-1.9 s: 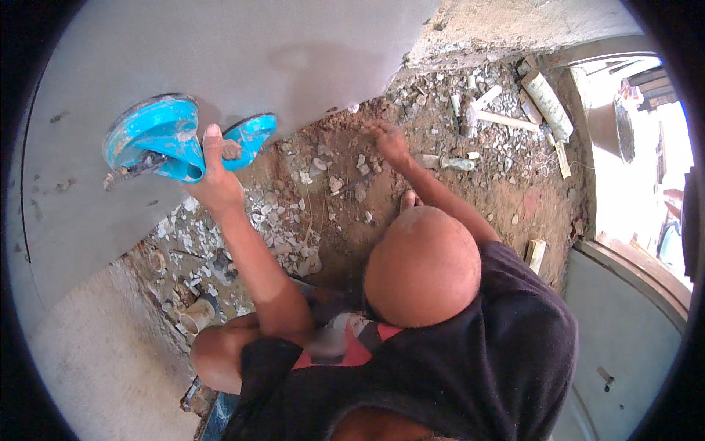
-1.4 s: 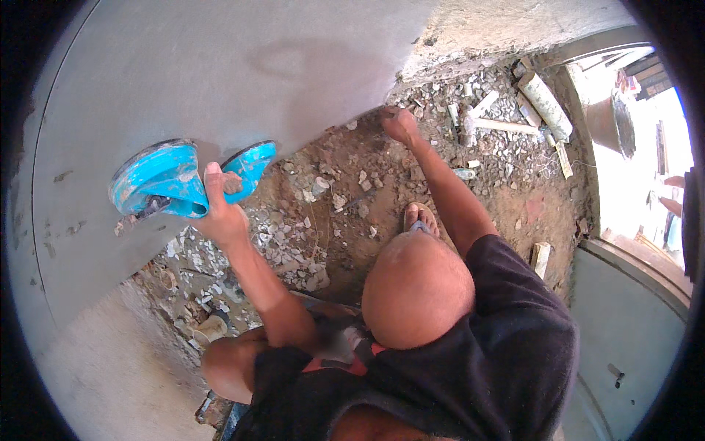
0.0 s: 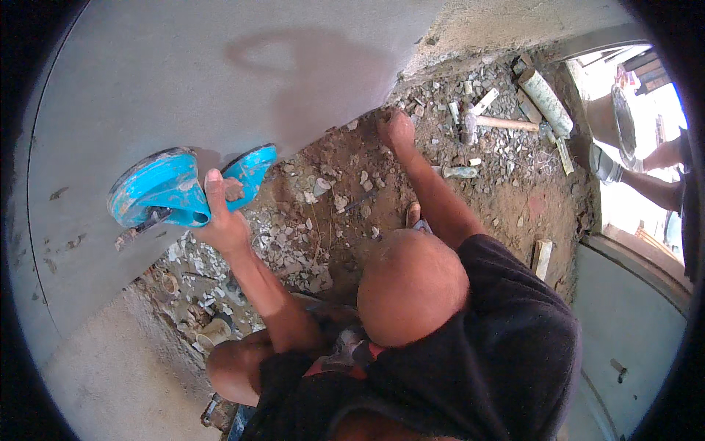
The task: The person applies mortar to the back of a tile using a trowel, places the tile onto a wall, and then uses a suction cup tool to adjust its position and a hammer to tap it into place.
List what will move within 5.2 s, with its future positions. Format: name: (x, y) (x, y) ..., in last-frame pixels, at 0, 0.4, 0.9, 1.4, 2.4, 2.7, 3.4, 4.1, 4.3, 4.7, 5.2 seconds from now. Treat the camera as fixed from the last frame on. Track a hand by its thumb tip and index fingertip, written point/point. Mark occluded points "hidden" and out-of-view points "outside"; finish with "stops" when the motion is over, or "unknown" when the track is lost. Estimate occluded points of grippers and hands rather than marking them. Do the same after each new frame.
large grey tile: (209, 138) (208, 141) (209, 141) (206, 141) (211, 138) (213, 143) (215, 121) (203, 139) (211, 133) (204, 141) (203, 141)
hammer with pale wooden handle: (489, 122) (489, 122) (489, 122) (489, 122) (489, 122) (490, 123) (466, 153) (428, 162) (411, 139) (406, 143) (409, 151)
left hand: (213, 177)/(200, 174) (213, 177)/(209, 179) (212, 177)/(205, 177) (211, 180)/(208, 180) (213, 178)/(218, 186) (210, 181)/(213, 184) (213, 174)/(212, 181) stops
right hand: (379, 118)/(387, 117) (375, 119)/(385, 119) (377, 120)/(384, 116) (367, 122)/(382, 116) (364, 127)/(374, 120) (482, 126)/(485, 112) (452, 154)/(457, 142) (411, 173)/(410, 155) (393, 158)/(395, 143) (386, 155)/(388, 135) (389, 160)/(388, 141)

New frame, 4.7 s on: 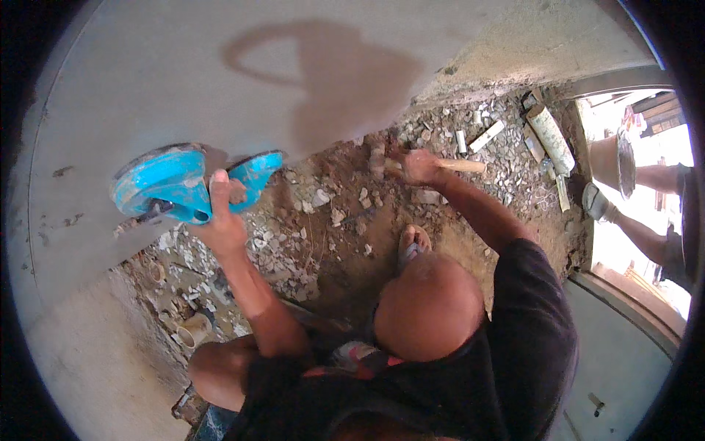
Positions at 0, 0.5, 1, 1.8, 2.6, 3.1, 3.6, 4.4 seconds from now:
blue suction cup tool: (194, 186) (195, 186) (196, 185) (195, 185) (201, 179) (200, 173) (208, 161) (217, 143)
large grey tile: (217, 132) (216, 132) (218, 129) (217, 131) (221, 121) (224, 107) (194, 120) (192, 133)
hammer with pale wooden handle: (413, 163) (414, 171) (418, 152) (415, 153) (420, 154) (486, 208) (473, 201) (460, 216)
left hand: (220, 172)/(213, 174) (221, 173)/(214, 174) (222, 170)/(222, 176) (223, 172)/(215, 174) (225, 170)/(213, 167) (227, 164)/(216, 162) (241, 158)/(227, 158) (248, 153)/(248, 156)
right hand: (391, 173)/(395, 152) (393, 178)/(395, 159) (398, 174)/(412, 162) (395, 169)/(393, 146) (397, 167)/(396, 145) (457, 189)/(468, 177) (473, 194)/(480, 175) (472, 188)/(467, 162)

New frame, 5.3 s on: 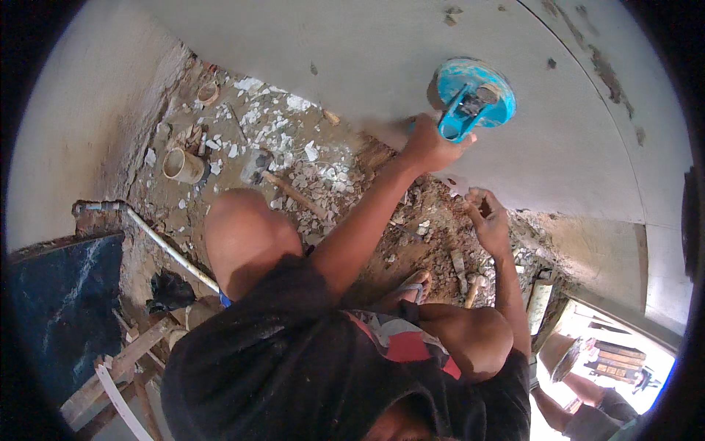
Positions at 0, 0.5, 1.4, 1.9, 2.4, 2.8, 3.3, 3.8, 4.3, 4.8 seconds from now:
blue suction cup tool: (468, 105) (468, 112) (466, 106) (480, 122) (469, 134) (471, 126) (462, 128) (467, 125) (463, 123) (467, 132)
large grey tile: (468, 97) (467, 104) (468, 98) (481, 102) (458, 103) (464, 93) (450, 91) (456, 90) (450, 86) (447, 86)
left hand: (471, 142)/(459, 135) (421, 141)/(417, 123) (291, 167)/(282, 164) (314, 138)/(313, 145) (386, 151)/(385, 152) (380, 157)/(374, 158) (357, 146)/(353, 149) (362, 144)/(359, 147) (355, 136)/(350, 133) (239, 131)/(235, 137)
right hand: (468, 206)/(473, 194) (465, 163)/(475, 138) (427, 144)/(432, 131) (423, 126)/(434, 130) (456, 131)/(456, 131) (449, 126)/(462, 125) (434, 133)/(456, 127) (440, 125)/(448, 128) (442, 122)/(445, 132) (439, 132)/(458, 128)

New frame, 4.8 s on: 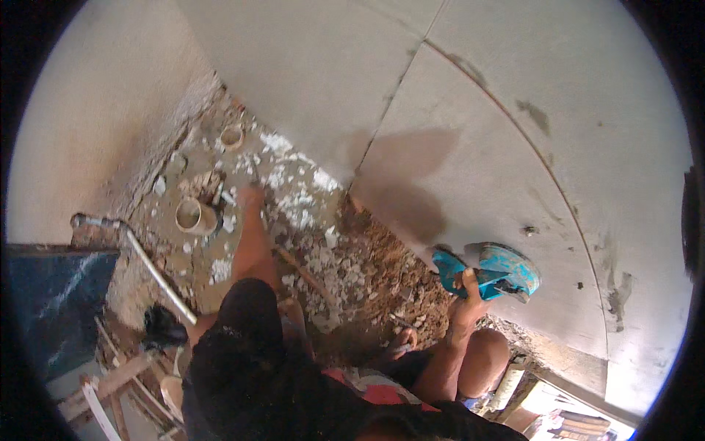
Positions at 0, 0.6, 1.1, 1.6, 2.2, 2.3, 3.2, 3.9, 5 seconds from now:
large grey tile: (485, 226) (495, 227) (495, 228) (488, 219) (492, 221) (490, 224) (494, 233) stops
thin metal chisel: (254, 176) (294, 198) (374, 207) (326, 79) (333, 58) (338, 66) (352, 238) (361, 229) (362, 225)
left hand: (262, 186)/(256, 189) (300, 205)/(297, 208) (370, 206)/(371, 207) (356, 106)/(327, 105) (368, 95)/(346, 99) (362, 98)/(344, 100) (351, 246)/(344, 240) (352, 242)/(343, 243) (346, 238)/(335, 231)
right hand: (466, 273)/(481, 265) (466, 270)/(480, 267) (464, 262)/(475, 255) (456, 262)/(470, 254) (461, 262)/(471, 255) (461, 262)/(470, 256) (466, 264)/(476, 263) (465, 268)/(476, 265) (467, 271)/(473, 270)

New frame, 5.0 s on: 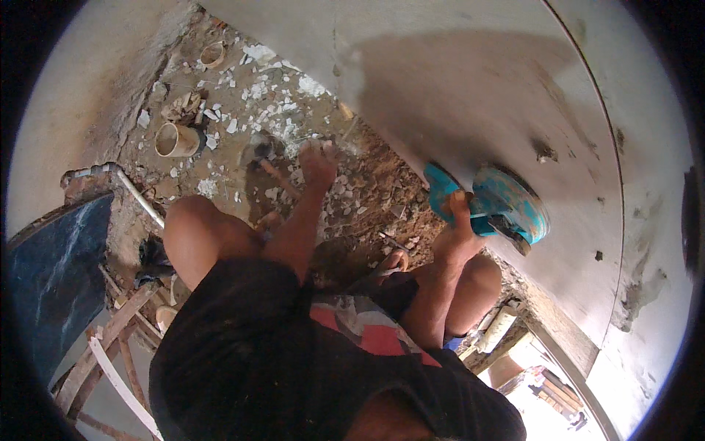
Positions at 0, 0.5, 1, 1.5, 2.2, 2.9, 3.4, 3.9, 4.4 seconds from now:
large grey tile: (496, 160) (503, 164) (508, 149) (505, 148) (499, 152) stops
left hand: (332, 147)/(320, 141) (323, 147)/(317, 144) (324, 136)/(314, 134) (339, 126)/(329, 127) (344, 154)/(331, 159) (337, 146)/(328, 147) (337, 146)/(330, 151) (341, 143)/(332, 147) (345, 145)/(338, 146)
right hand: (460, 195)/(468, 194) (464, 204)/(475, 201) (461, 186)/(473, 186) (462, 183)/(473, 181) (463, 189)/(481, 187) (459, 191)/(476, 188) (460, 195)/(474, 192) (462, 196)/(477, 191) (461, 192)/(479, 186)

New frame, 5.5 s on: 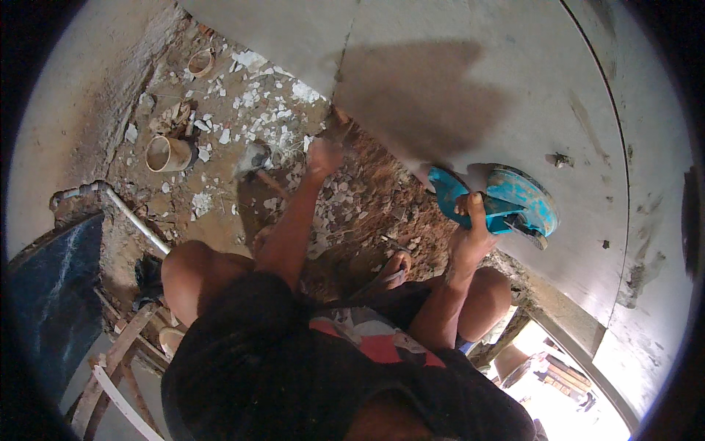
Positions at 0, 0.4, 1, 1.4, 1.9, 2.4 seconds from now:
large grey tile: (499, 158) (505, 164) (501, 158) (500, 159) (501, 148) (505, 143)
left hand: (342, 146)/(333, 149) (351, 150)/(340, 150) (347, 147)/(332, 152) (346, 144)/(329, 150) (341, 144)/(326, 145) (348, 113)/(332, 114)
right hand: (480, 194)/(479, 196) (482, 199)/(484, 200) (475, 199)/(482, 197) (479, 196)/(480, 196) (471, 191)/(484, 185) (471, 188)/(487, 182)

